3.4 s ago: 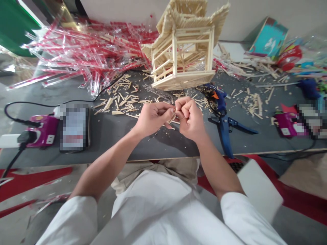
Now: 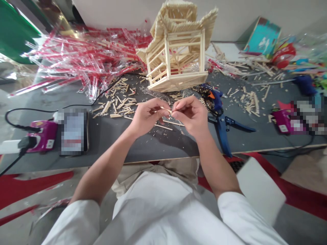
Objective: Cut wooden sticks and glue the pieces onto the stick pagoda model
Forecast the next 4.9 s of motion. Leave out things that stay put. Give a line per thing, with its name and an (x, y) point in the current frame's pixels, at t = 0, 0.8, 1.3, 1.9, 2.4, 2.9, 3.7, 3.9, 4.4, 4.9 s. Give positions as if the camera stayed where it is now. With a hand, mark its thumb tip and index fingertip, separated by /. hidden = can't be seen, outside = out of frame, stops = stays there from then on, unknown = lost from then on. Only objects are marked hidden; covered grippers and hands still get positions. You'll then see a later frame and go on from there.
small wooden stick panel: (169, 112) (168, 110) (172, 111) (171, 108) (172, 105) (171, 108) (163, 101) (164, 102) (166, 107) (166, 110)
left hand: (172, 111)/(170, 111) (171, 113)/(172, 105) (168, 112)/(175, 105) (168, 112)/(171, 102) (168, 111)/(170, 102) (169, 113)/(172, 104) (164, 101)/(169, 101) (163, 100)/(168, 94) (170, 103)/(167, 104) (171, 107)/(168, 109)
right hand: (172, 116)/(178, 109) (171, 118)/(177, 110) (174, 114)/(180, 106) (176, 112)/(182, 108) (174, 113)/(184, 104) (174, 114)/(182, 105) (179, 105)/(178, 101) (171, 113)/(170, 106) (170, 113)/(169, 113) (169, 114)/(169, 116)

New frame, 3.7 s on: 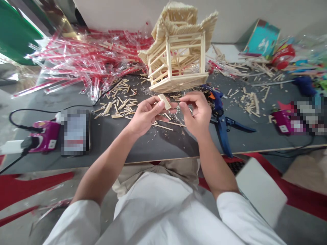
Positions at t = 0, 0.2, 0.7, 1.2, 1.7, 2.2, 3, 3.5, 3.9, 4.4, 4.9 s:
small wooden stick panel: (165, 102) (165, 102) (167, 108) (168, 111) (167, 111) (170, 111) (168, 106) (170, 108) (170, 109) (168, 106) (167, 107)
left hand: (165, 102)/(170, 102) (165, 101)/(170, 95) (171, 104)/(169, 105) (172, 107)/(170, 110) (172, 108)/(168, 110) (173, 118)/(175, 107) (171, 108)/(169, 108) (167, 110)/(172, 106) (168, 111)/(172, 108) (170, 108)/(170, 104) (169, 107)/(169, 103)
right hand: (180, 106)/(179, 102) (173, 114)/(172, 107) (171, 114)/(170, 114) (170, 115)/(170, 117) (172, 115)/(170, 117) (172, 111)/(178, 115) (181, 106)/(181, 115) (173, 111)/(170, 108) (173, 110)/(171, 110) (177, 107)/(175, 102) (168, 112)/(170, 102)

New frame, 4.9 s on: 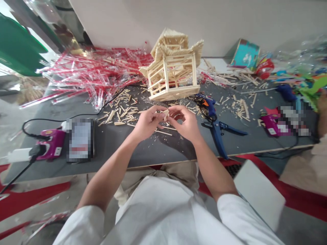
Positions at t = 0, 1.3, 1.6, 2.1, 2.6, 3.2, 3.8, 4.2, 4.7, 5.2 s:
blue hot glue gun: (208, 106) hidden (211, 108) (196, 110) (196, 110) (200, 110) (194, 111) (195, 110) (196, 110) (201, 110)
left hand: (167, 115)/(168, 111) (167, 114)/(163, 107) (168, 114)/(162, 107) (170, 118)/(165, 110) (169, 118)/(165, 110) (170, 118)/(164, 110) (171, 121)/(167, 112) (170, 121)/(168, 113) (171, 120)/(166, 111) (168, 117)/(162, 110)

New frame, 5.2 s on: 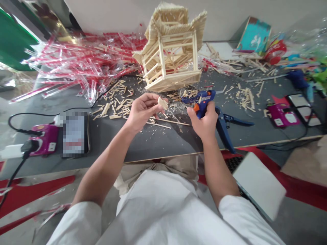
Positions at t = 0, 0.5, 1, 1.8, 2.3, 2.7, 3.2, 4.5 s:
small wooden stick panel: (162, 103) (161, 101) (161, 101) (161, 101) (162, 105) (166, 112) (171, 122) (136, 51)
blue hot glue gun: (202, 99) (197, 101) (196, 101) (197, 100) (196, 102) stops
left hand: (165, 107)/(159, 101) (162, 104)/(157, 98) (163, 104)/(157, 99) (162, 104)/(157, 99) (163, 107)/(158, 101) (163, 113)/(161, 107) (166, 125)/(166, 117) (153, 59)/(151, 51)
right hand: (189, 108)/(198, 109) (189, 110)/(196, 113) (189, 110)/(195, 112) (189, 109)/(195, 112) (189, 110)/(198, 102) (160, 131)/(172, 112) (165, 130)/(170, 119) (187, 45)/(188, 42)

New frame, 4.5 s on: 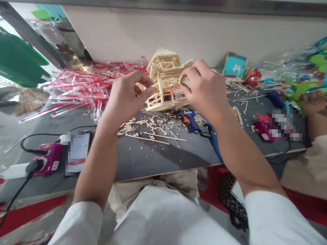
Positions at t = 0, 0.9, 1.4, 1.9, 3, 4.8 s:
small wooden stick panel: (142, 87) (170, 75) (173, 75) (173, 76) (173, 75) (162, 80)
left hand: (154, 93)/(152, 87) (169, 83)/(171, 76) (171, 80)/(171, 76) (168, 81)/(170, 76) (168, 81)/(169, 75) (155, 100)/(150, 98)
right hand: (180, 83)/(181, 80) (175, 77)/(171, 75) (177, 77)/(175, 72) (177, 77)/(176, 72) (178, 77)/(176, 72) (182, 89)/(180, 96)

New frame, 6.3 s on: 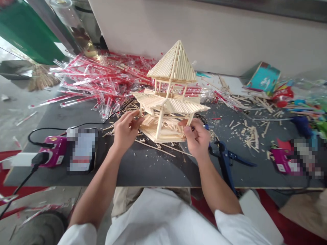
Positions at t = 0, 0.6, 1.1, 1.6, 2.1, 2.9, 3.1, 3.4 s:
wooden stick pagoda model: (170, 97) (165, 94) (175, 92) (179, 87) stops
left hand: (142, 119)/(141, 114) (154, 137)/(152, 128) (150, 128)/(153, 122) (162, 115)/(161, 110) (161, 118)/(162, 108) (148, 144)/(150, 142) stops
right hand: (185, 127)/(179, 124) (176, 126)/(175, 124) (175, 140)/(180, 121) (185, 122)/(190, 109) (193, 118)/(198, 100) (185, 147)/(182, 141) (188, 139)/(182, 133) (187, 139)/(182, 137)

